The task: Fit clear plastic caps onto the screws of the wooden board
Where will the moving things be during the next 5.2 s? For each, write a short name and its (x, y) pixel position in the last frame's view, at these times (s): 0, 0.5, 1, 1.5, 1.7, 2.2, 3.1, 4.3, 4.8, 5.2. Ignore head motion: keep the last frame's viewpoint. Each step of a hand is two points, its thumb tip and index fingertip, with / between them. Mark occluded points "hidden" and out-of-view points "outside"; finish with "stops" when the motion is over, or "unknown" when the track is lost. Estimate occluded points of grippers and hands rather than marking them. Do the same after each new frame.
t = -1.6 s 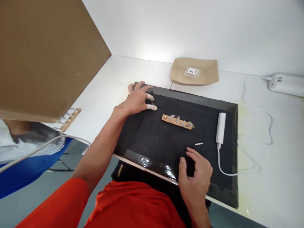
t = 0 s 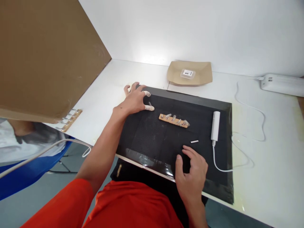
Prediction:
left hand: (154, 109)/(150, 100) (153, 108)/(149, 105) (151, 108)/(148, 104) (154, 107)/(148, 105) (154, 107)/(149, 104) (153, 106)/(150, 106) (152, 108)/(152, 109) (153, 109)/(153, 104) (153, 109)/(153, 106) (152, 109)/(151, 109)

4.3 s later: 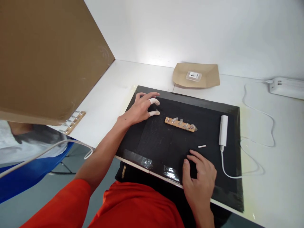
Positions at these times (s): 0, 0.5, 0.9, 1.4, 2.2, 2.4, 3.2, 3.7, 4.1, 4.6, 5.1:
clear plastic cap: (157, 108) (158, 109) hidden hidden (155, 120) (155, 120) (154, 122) (153, 123) (152, 123) (153, 122) (158, 120)
left hand: (159, 112)/(158, 107) (159, 112)/(158, 108) (158, 112)/(157, 112) (156, 123)/(153, 125) (155, 122)/(155, 121) (155, 122)/(155, 121) (154, 125)/(153, 123) (155, 125)/(154, 122) (154, 125)/(153, 123) (155, 125)/(154, 121) (159, 123)/(159, 120)

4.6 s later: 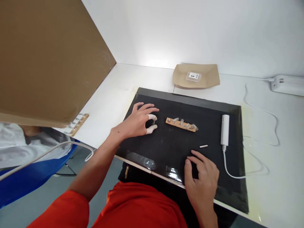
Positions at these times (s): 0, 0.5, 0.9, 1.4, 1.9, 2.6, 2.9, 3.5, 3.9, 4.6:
clear plastic cap: (153, 123) (158, 121) (168, 118) (164, 125) (164, 124) (168, 120) (170, 118) (169, 119) stops
left hand: (156, 125)/(155, 122) (160, 124)/(160, 121) (167, 121)/(168, 116) (166, 131)/(163, 121) (167, 128)/(163, 124) (166, 122)/(165, 119) (168, 121)/(168, 118) (170, 123)/(167, 118) (168, 125)/(166, 117) (166, 123)/(169, 118)

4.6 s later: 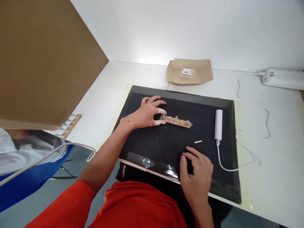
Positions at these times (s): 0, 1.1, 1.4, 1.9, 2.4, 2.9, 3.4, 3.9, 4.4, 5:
clear plastic cap: (161, 118) (148, 129) (149, 129) (145, 127) (139, 124) (139, 125) (139, 127) (139, 127) (140, 127) hidden
left hand: (161, 121)/(164, 116) (148, 133)/(149, 127) (148, 132)/(152, 126) (144, 131)/(145, 126) (143, 129)/(144, 120) (145, 128)/(144, 123) (142, 133)/(139, 128) (146, 129)/(135, 126) (143, 128)/(136, 129) (144, 123)/(144, 124)

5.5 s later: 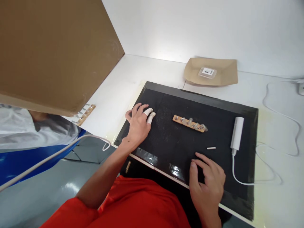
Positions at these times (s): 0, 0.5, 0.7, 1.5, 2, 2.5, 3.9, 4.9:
clear plastic cap: hidden (152, 112) (152, 112) (150, 118) (148, 122) (149, 122) (148, 120) (175, 118)
left hand: (152, 113)/(153, 111) (156, 114)/(151, 114) (156, 114)/(150, 111) (154, 117)/(151, 118) (149, 123)/(147, 123) (151, 125)/(149, 121) (154, 122)/(147, 120) (174, 124)/(171, 118)

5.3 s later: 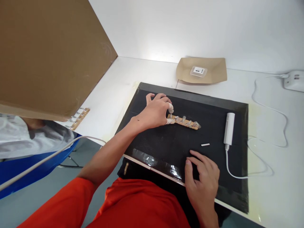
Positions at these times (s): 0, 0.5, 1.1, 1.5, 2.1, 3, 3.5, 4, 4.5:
left hand: (171, 120)/(169, 115) (171, 123)/(171, 113) (180, 126)/(176, 114) (173, 121)/(175, 118) (174, 121)/(175, 118) (174, 121)/(176, 117) (176, 123)/(176, 117) (175, 122)/(175, 116) (173, 118)/(177, 113)

